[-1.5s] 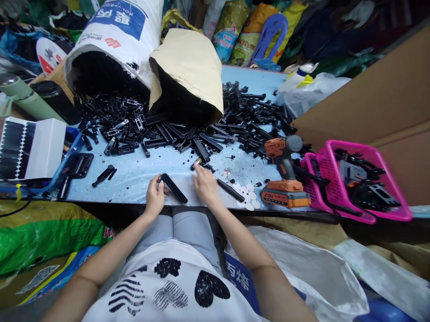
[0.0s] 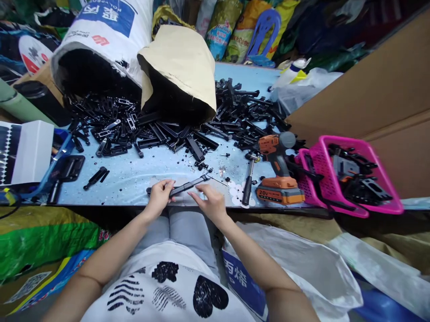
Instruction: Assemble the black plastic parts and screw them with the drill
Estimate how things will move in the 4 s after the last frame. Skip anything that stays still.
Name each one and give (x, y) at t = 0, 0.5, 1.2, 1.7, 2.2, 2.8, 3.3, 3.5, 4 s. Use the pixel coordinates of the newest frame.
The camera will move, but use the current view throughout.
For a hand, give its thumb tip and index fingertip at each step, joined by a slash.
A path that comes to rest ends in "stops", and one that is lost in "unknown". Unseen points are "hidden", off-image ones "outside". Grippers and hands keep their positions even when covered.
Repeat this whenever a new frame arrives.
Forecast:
black plastic channel piece: (160, 191) (163, 191) (165, 191) (175, 189) (169, 191) stops
long black plastic arm: (188, 186) (194, 199) (192, 194) (197, 199) (197, 199) (197, 199) (184, 200) (185, 198) (185, 193)
left hand: (177, 181)/(178, 183) (185, 206)/(181, 187) (187, 199)/(183, 187) (200, 163)/(201, 165) (157, 177)/(153, 184) (157, 184)/(152, 184) (184, 204)/(182, 187) stops
right hand: (188, 192)/(189, 189) (191, 203)/(195, 198) (195, 196)/(198, 192) (209, 166)/(208, 163) (189, 188)/(187, 189) (189, 188)/(187, 188) (190, 190)/(185, 192) (187, 191)/(183, 190) (190, 201)/(185, 190)

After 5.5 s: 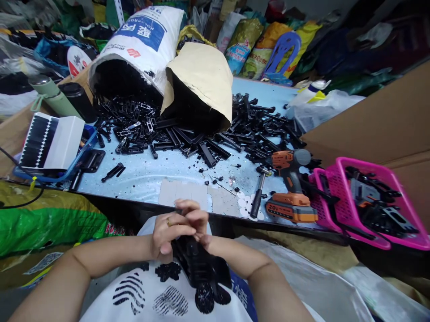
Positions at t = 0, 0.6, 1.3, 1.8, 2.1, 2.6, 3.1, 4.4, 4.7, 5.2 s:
black plastic channel piece: hidden (199, 160) (190, 186) (192, 183) (190, 183) (188, 194) (179, 193) (185, 194) stops
slotted black plastic lever: hidden (141, 142) (168, 167) (181, 181) (184, 180) hidden hidden (170, 202) stops
long black plastic arm: hidden hidden hidden hidden hidden (228, 136) (229, 154) (209, 206) stops
left hand: (162, 260)/(195, 239) (149, 148)/(151, 144) (170, 170)/(167, 161) (181, 184)/(185, 175) (182, 179)/(187, 170) (181, 191)/(191, 189) (180, 195)/(183, 188) (206, 169)/(210, 162) (211, 159)/(212, 160) (168, 184)/(168, 180)
right hand: (165, 233)/(164, 221) (196, 165)/(196, 155) (190, 174)/(187, 168) (186, 189)/(185, 172) (185, 186)/(187, 170) (229, 140)/(232, 137) (227, 165)/(231, 161) (210, 195)/(210, 191) (217, 162)/(215, 160) (213, 170)/(211, 168)

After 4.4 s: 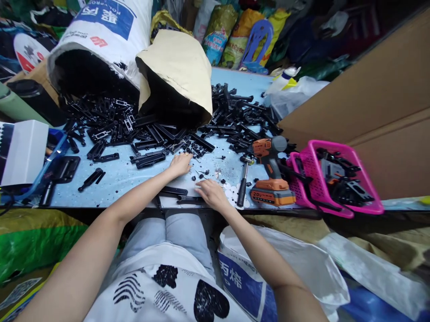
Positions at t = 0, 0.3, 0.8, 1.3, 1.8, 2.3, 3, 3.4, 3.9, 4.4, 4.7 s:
black plastic channel piece: (173, 191) (173, 191) (172, 190) (172, 190) (172, 189) (176, 188) (178, 219) hidden hidden hidden hidden
long black plastic arm: (195, 201) (196, 201) (196, 201) (196, 201) (189, 201) (192, 198) (185, 224) hidden hidden hidden hidden
black plastic channel piece: hidden hidden hidden hidden hidden hidden hidden (182, 127) (171, 182) (175, 183) (176, 180)
slotted black plastic lever: hidden hidden hidden hidden hidden hidden hidden hidden (124, 158) (160, 174) (161, 176)
left hand: (192, 163)/(195, 156) (195, 152)/(197, 153) (152, 184)/(152, 180) (156, 191)/(160, 184) (169, 199)/(174, 188) (180, 196)/(175, 185) (169, 235)/(178, 200) (158, 167)/(159, 157) (126, 162)/(125, 155) (160, 178)/(163, 168) (162, 181)/(164, 169)
right hand: (197, 189)/(197, 185) (202, 155)/(200, 152) (197, 164)/(196, 162) (188, 190)/(188, 191) (185, 194)/(184, 193) (193, 198)/(204, 194) (161, 186)/(157, 175) (186, 132)/(181, 130) (168, 189)/(168, 176) (170, 178)/(166, 166) (173, 181)/(168, 167)

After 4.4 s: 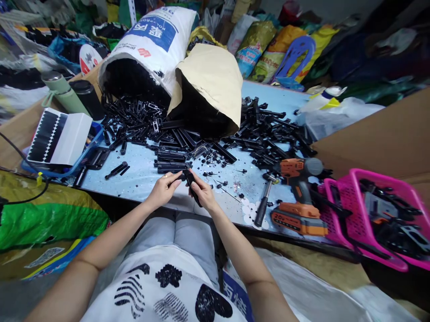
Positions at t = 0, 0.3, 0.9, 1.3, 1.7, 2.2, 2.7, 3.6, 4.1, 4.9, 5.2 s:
black plastic channel piece: (193, 188) (196, 185) (192, 183) (198, 182) (194, 182) (247, 202) (208, 216) (222, 193) (229, 181) (189, 185) (186, 184)
slotted black plastic lever: (181, 176) (183, 179) (184, 190) (187, 189) (186, 180) (157, 196) (193, 222) hidden hidden hidden hidden
slotted black plastic lever: (116, 170) (116, 170) (116, 170) (116, 170) (116, 170) (116, 170) (116, 170) (116, 170) (120, 169) (177, 183) (181, 182)
left hand: (181, 180)/(184, 171) (182, 183)/(186, 173) (185, 180)/(189, 183) (186, 194)/(190, 197) (183, 181)/(187, 174) (167, 204)/(169, 198) (191, 224)/(180, 234) (174, 198)/(171, 186) (120, 169)/(119, 164) (178, 186)/(181, 176) (180, 181)/(184, 170)
right hand: (190, 182)/(187, 169) (193, 186)/(189, 171) (193, 192)/(191, 172) (198, 190)/(196, 171) (193, 189)/(195, 167) (229, 208)/(232, 198) (204, 223)/(202, 210) unknown

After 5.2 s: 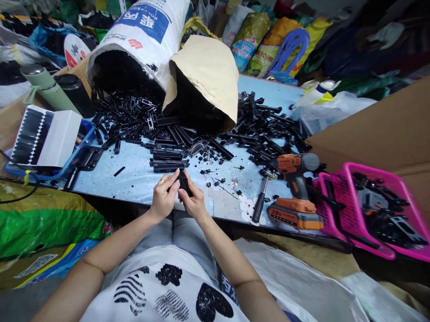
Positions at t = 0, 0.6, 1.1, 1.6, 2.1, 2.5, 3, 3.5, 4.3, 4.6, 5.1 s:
black plastic channel piece: (184, 183) (184, 196) (181, 194) (173, 189) (173, 192) (174, 192) (172, 193) (186, 191) (186, 192) (188, 193) (184, 191)
slotted black plastic lever: (178, 182) (178, 197) (177, 207) hidden hidden hidden hidden (180, 201) stops
long black plastic arm: hidden hidden (249, 129) (208, 194) (211, 206) (211, 207) (213, 203) stops
left hand: (177, 181)/(181, 169) (175, 193)/(178, 176) (180, 194)/(185, 183) (193, 183)/(194, 188) (197, 213)/(194, 192) (195, 213)/(194, 194) (193, 206)/(190, 194) (203, 168)/(204, 171) (207, 159)/(208, 159) (213, 163)/(216, 166) (178, 172)/(178, 174)
right hand: (179, 189)/(183, 171) (216, 152)/(216, 146) (244, 130)/(244, 134) (203, 208)/(204, 202) (201, 208)/(207, 205) (199, 211)/(204, 208) (201, 205)/(205, 201) (217, 174)/(214, 169) (207, 192)/(205, 192) (205, 192)/(203, 194) (208, 190)/(206, 193)

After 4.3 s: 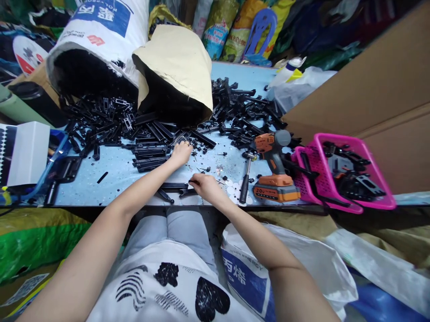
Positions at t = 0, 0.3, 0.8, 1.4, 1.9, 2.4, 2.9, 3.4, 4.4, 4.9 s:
left hand: (189, 151)/(191, 151) (196, 155)/(199, 157) (160, 169)/(162, 170) (156, 187)/(158, 179) (156, 189)/(157, 179) (160, 189)/(149, 171) (156, 189)/(152, 179) (155, 192)/(154, 193) (165, 197)/(164, 200) (181, 201)/(180, 186)
right hand: (191, 183)/(190, 184) (190, 184)/(188, 186) (193, 182)/(191, 184) (189, 188)/(184, 183) (188, 190)/(183, 182) (160, 174)/(162, 174) (194, 151)/(193, 150) (170, 164)/(172, 166) (158, 191)/(152, 184) (187, 200)/(185, 187)

